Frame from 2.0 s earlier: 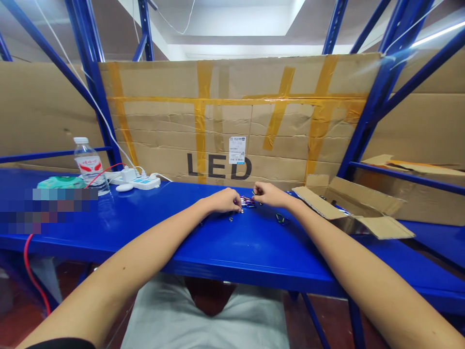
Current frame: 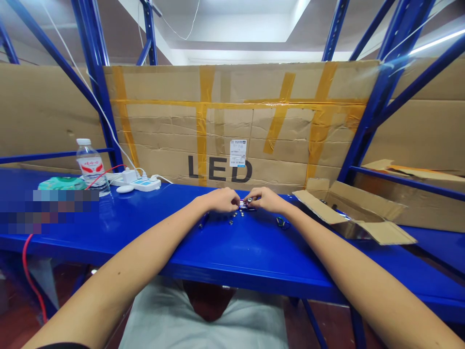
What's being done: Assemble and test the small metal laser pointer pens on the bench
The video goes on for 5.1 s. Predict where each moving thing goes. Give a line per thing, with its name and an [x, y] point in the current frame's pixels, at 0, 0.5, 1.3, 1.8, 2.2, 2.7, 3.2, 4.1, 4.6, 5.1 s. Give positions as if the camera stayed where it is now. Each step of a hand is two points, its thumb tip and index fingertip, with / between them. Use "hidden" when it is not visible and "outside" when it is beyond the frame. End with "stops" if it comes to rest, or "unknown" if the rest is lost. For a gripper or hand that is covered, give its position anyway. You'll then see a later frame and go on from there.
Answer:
left hand: [235, 208]/[239, 210] [235, 214]/[234, 216] [238, 212]/[238, 214] [243, 193]/[249, 194] [248, 198]/[254, 196] [238, 199]/[240, 202] [236, 210]/[238, 212] [241, 192]/[242, 194] stops
right hand: [250, 205]/[244, 203] [250, 206]/[244, 206] [248, 208]/[247, 209] [246, 205]/[246, 205] [244, 205]/[245, 204] [245, 202]/[243, 202] [245, 204]/[244, 202] [249, 196]/[247, 191] [250, 193]/[249, 193] [248, 194]/[251, 195]

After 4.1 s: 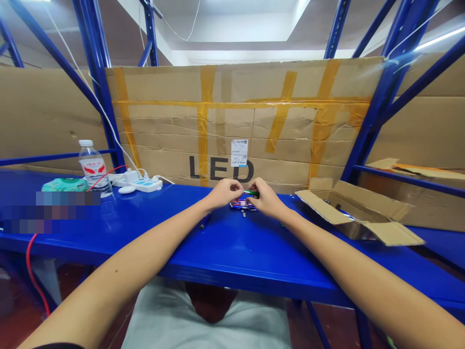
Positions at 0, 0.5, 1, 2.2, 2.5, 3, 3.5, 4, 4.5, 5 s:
green laser pointer barrel: [251, 193] [252, 192] [253, 193] [251, 192] [251, 192] [253, 197] [243, 184] [241, 181] [238, 185] [233, 181]
green end cap with keychain clip: [282, 222] [282, 222] [282, 222] [282, 222] [282, 222] [282, 222] [282, 222] [271, 216] [247, 188] [244, 187]
left hand: [243, 192]/[243, 194] [245, 191]/[244, 194] [246, 192]/[245, 195] [248, 192]/[251, 195] [249, 193]/[252, 196] [254, 208]/[257, 186] [247, 196]/[245, 173] [246, 193]/[243, 169] [248, 188]/[242, 185] [240, 186]/[239, 180]
right hand: [251, 196]/[249, 191] [252, 193]/[251, 193] [249, 194]/[252, 196] [250, 194]/[257, 194] [252, 196]/[260, 197] [245, 184]/[246, 189] [273, 209]/[282, 210] [270, 215]/[275, 214] [247, 193]/[249, 192] [243, 195]/[243, 184]

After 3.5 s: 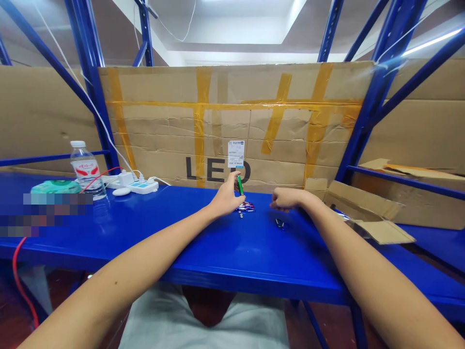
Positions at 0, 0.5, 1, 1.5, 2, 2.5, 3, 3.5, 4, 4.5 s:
green laser pointer barrel: [240, 185] [238, 182] [235, 186] [230, 182] [234, 186] [234, 188] [235, 187] [234, 186] [236, 187] [239, 197]
green end cap with keychain clip: [279, 223] [268, 217] [244, 189] [242, 188] [243, 192] [244, 191] [242, 187] [243, 190] [242, 187] [245, 187]
left hand: [244, 197]/[242, 174] [243, 194]/[240, 170] [245, 188]/[239, 186] [237, 187]/[236, 181] [240, 189]/[241, 185] [243, 191]/[244, 188] [243, 190]/[241, 184] [244, 188]/[240, 184] [243, 190]/[242, 186] [243, 195]/[245, 185]
right hand: [270, 209]/[279, 210] [268, 215]/[272, 214] [244, 194]/[247, 193] [241, 196]/[240, 185] [243, 200]/[239, 189] [243, 199]/[239, 195] [245, 194]/[234, 185] [244, 196]/[235, 188] [246, 193]/[239, 191] [248, 189]/[243, 185]

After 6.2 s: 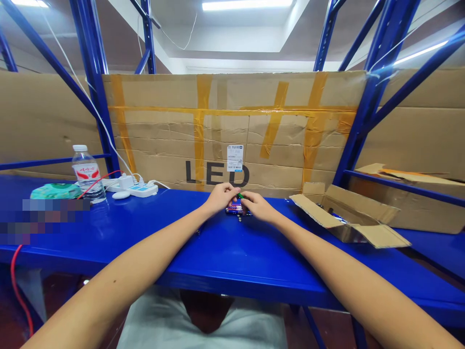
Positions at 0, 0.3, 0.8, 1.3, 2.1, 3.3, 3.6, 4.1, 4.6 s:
left hand: [243, 188]/[236, 195] [241, 185]/[235, 195] [218, 172]/[235, 183] stops

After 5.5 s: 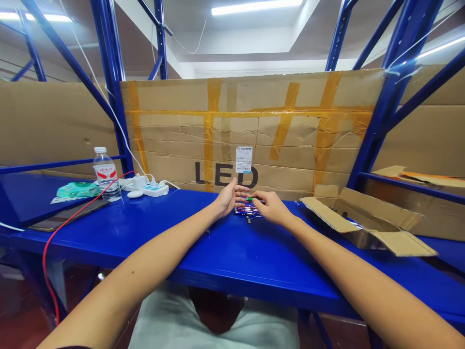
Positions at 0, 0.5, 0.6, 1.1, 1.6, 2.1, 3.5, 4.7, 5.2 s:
blue laser pointer barrel: hidden hidden hidden hidden [210, 226] [210, 226] [210, 226] [264, 213] [261, 214]
left hand: [234, 177]/[250, 189] [236, 177]/[250, 190] [240, 180]/[250, 192] [245, 182]/[251, 193] [243, 194]/[242, 193] [240, 200]/[240, 200] [221, 225]/[213, 221] [239, 214]/[236, 214] [249, 220]/[252, 225]
right hand: [253, 200]/[247, 201] [253, 199]/[247, 200] [253, 199]/[248, 201] [253, 198]/[250, 198] [256, 196]/[253, 196] [255, 201]/[252, 202] [250, 196]/[249, 202] [265, 217]/[266, 218] [268, 223]/[264, 222]

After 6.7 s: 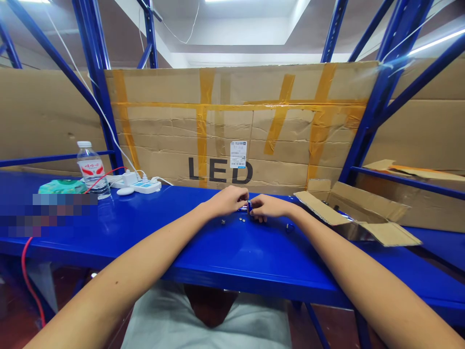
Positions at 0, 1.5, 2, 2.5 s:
left hand: [247, 203]/[247, 203] [236, 219]/[238, 220] [248, 204]/[248, 203] [244, 213]/[245, 212]

